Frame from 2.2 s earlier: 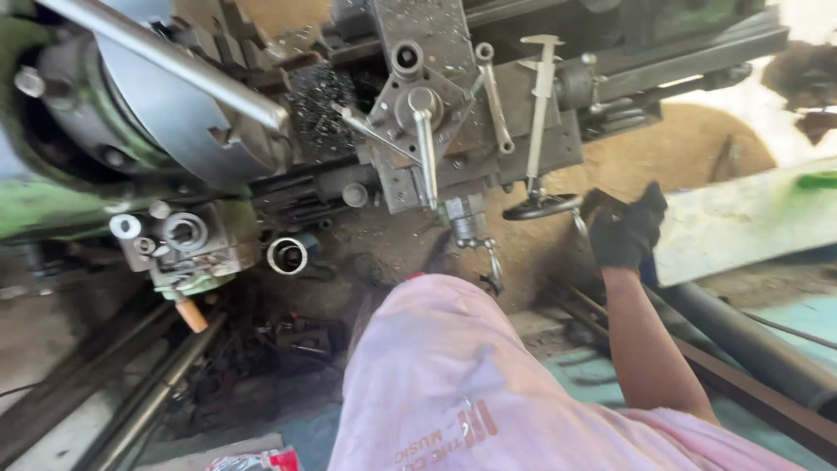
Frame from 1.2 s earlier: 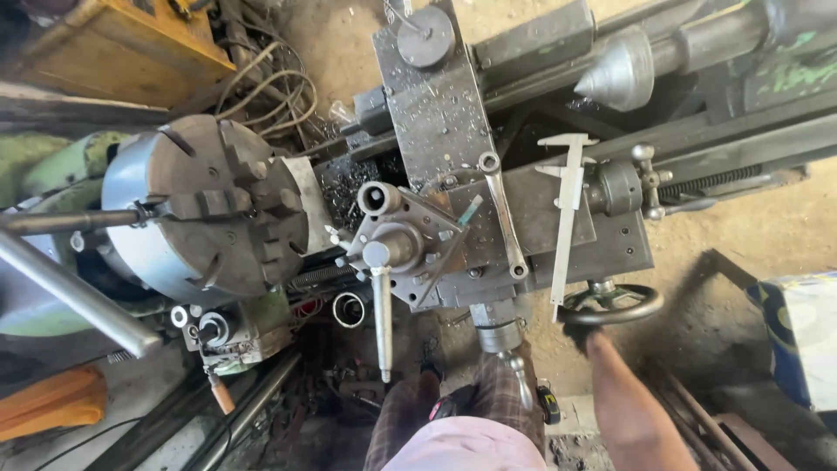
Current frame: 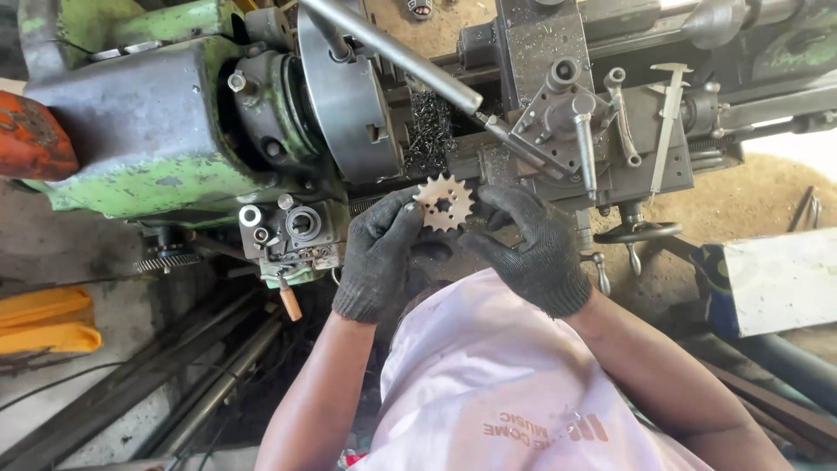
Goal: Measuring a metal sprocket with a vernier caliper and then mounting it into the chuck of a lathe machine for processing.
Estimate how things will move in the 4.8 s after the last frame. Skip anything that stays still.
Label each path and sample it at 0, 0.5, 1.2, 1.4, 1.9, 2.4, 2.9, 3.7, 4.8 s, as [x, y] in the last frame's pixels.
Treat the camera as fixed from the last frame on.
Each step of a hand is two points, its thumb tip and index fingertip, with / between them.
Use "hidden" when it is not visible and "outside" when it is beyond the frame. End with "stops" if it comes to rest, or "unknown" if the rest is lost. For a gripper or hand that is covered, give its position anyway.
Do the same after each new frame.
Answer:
small metal sprocket: [443, 203] [445, 204] [460, 169] [468, 161] [452, 138] [445, 107] [407, 86] [409, 85] [404, 90]
round lathe chuck: [351, 92] [351, 92] [351, 92] [351, 92] [351, 92] [351, 92] [349, 78] [366, 65] [390, 45]
left hand: [417, 205]/[430, 190] [425, 197]/[441, 189] [455, 180]/[440, 142] [474, 166]/[459, 130] [460, 135]/[443, 120] [375, 68]/[342, 44] [395, 28]/outside [404, 14]/outside [417, 6]/outside
right hand: [460, 234]/[480, 186] [473, 216]/[468, 204] [461, 195]/[481, 160] [464, 185]/[473, 161] [443, 157]/[453, 145] [442, 117]/[447, 127] [403, 96]/[410, 104] [411, 93]/[414, 102] [400, 97]/[407, 106]

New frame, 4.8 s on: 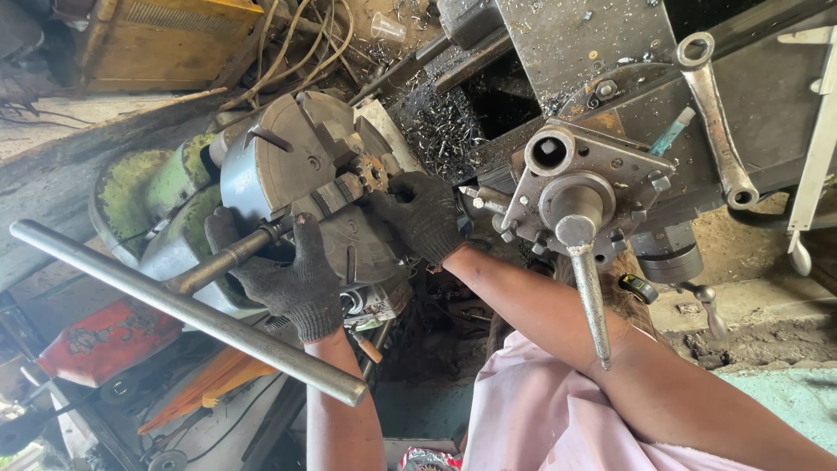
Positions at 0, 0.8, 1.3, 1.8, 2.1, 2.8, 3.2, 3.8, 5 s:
small metal sprocket: [373, 173] [418, 211] [475, 259] [468, 271] [444, 255] [453, 250] [454, 253] [453, 252] [463, 293]
T-handle chuck key: [170, 298] [195, 315] [344, 423] [222, 320] [241, 315] [258, 403] [269, 349] [273, 353] [227, 278]
round lathe chuck: [311, 194] [322, 208] stops
left hand: [287, 208]/[175, 220] [223, 291]/[234, 269] [340, 397]/[350, 347] [250, 337]/[249, 327] [269, 339]/[253, 318] [347, 412]/[251, 346] [311, 339]/[272, 305] [276, 307]/[262, 307] [259, 352]/[245, 367]
right hand: [368, 191]/[386, 183] [422, 236]/[437, 249] [481, 276]/[489, 281] [472, 289]/[487, 284] [448, 271]/[464, 269] [459, 268]/[472, 276] [458, 267]/[472, 263] [455, 268]/[468, 266] [471, 312]/[479, 307]

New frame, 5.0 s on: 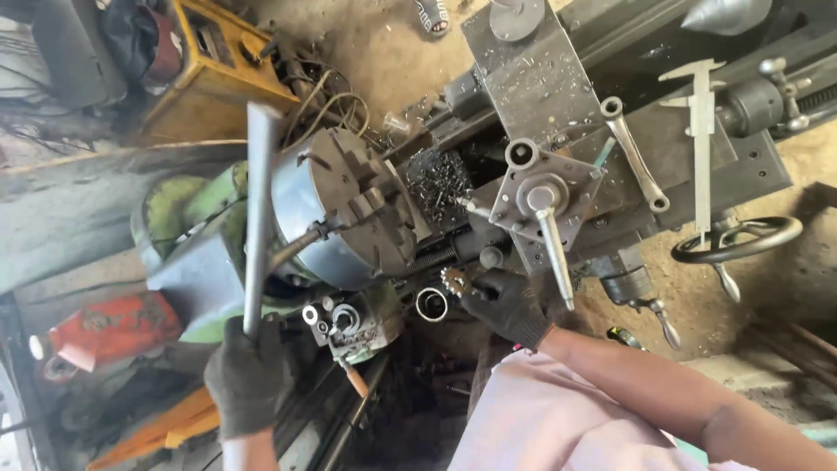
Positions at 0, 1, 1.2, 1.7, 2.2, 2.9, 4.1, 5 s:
small metal sprocket: [454, 280] [460, 273] [469, 273] [481, 269] [463, 260] [457, 258] [444, 259] [483, 264]
T-handle chuck key: [258, 249] [202, 226] [204, 169] [211, 128] [218, 126] [219, 207] [192, 183] [228, 240]
left hand: [270, 321]/[253, 339] [243, 230]/[253, 255] [231, 173]/[229, 200] [215, 121]/[200, 163] [244, 115]/[248, 111] [236, 180]/[235, 181] [263, 307]/[216, 215] [333, 284]/[317, 283]
right hand: [461, 294]/[468, 295] [465, 285]/[475, 277] [474, 288]/[486, 282] [490, 284]/[499, 284] [468, 271]/[477, 273] [466, 270]/[476, 267] [455, 267]/[467, 277] [495, 275]/[500, 265]

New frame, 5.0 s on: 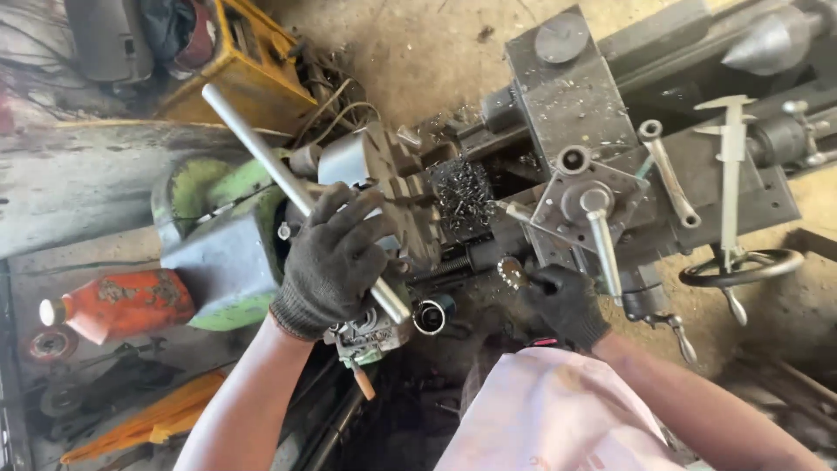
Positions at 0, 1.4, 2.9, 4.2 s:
small metal sprocket: [510, 272] [355, 161] [453, 198] [432, 188]
T-handle chuck key: [307, 205] [305, 140] [308, 177] [296, 154]
left hand: [404, 260]/[383, 259] [338, 107]/[303, 90] [339, 195]/[318, 189] [327, 156]/[318, 157]
right hand: [522, 283]/[527, 275] [357, 187]/[384, 185] [456, 211]/[456, 230] [431, 197]/[431, 206]

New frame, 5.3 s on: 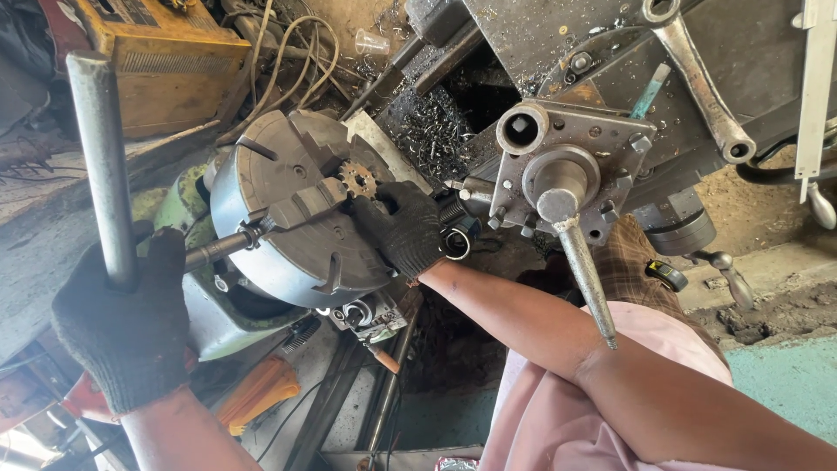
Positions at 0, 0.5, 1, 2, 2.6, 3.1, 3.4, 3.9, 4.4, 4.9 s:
T-handle chuck key: [124, 262] [123, 264] [123, 263] [139, 286] [148, 287] [146, 283] [142, 282] [133, 286] [133, 278] [164, 262]
left hand: [170, 237]/[154, 228] [167, 236]/[152, 226] [167, 234]/[147, 224] [162, 213]/[146, 249] [141, 266]/[135, 256] [128, 272]/[151, 244] [149, 269]/[170, 246] [147, 280]/[148, 246] [162, 293]/[149, 251] [199, 251]/[137, 230]

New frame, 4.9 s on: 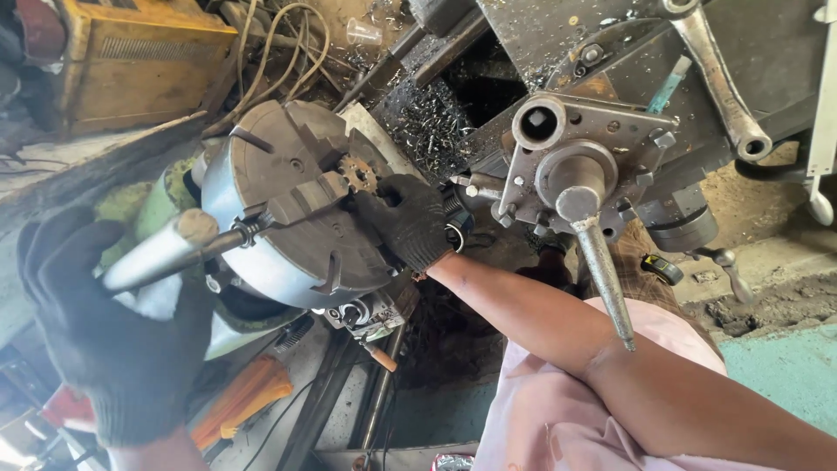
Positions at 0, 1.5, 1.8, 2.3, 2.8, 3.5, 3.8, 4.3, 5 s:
T-handle chuck key: [144, 266] [131, 272] [175, 418] [320, 387] [283, 402] [374, 383] [362, 398] [186, 361] [113, 230]
round lathe chuck: [301, 204] [301, 204] [273, 216] [306, 202] [276, 245] [286, 261] [286, 261] [295, 261] [317, 237]
left hand: [184, 253]/[113, 232] [86, 272]/[122, 280] [142, 460]/[176, 384] [111, 415]/[122, 391] [172, 389]/[145, 369] [376, 356]/[347, 337] [362, 377]/[362, 372] [216, 352]/[219, 350] [102, 161]/[81, 215]
right hand: [359, 193]/[372, 198] [356, 236]/[370, 196] [453, 327]/[413, 288] [444, 340]/[469, 360] [374, 405]/[403, 388] [516, 301]/[527, 297] [523, 300]/[540, 292] [522, 269]/[549, 234] [513, 277]/[528, 216]

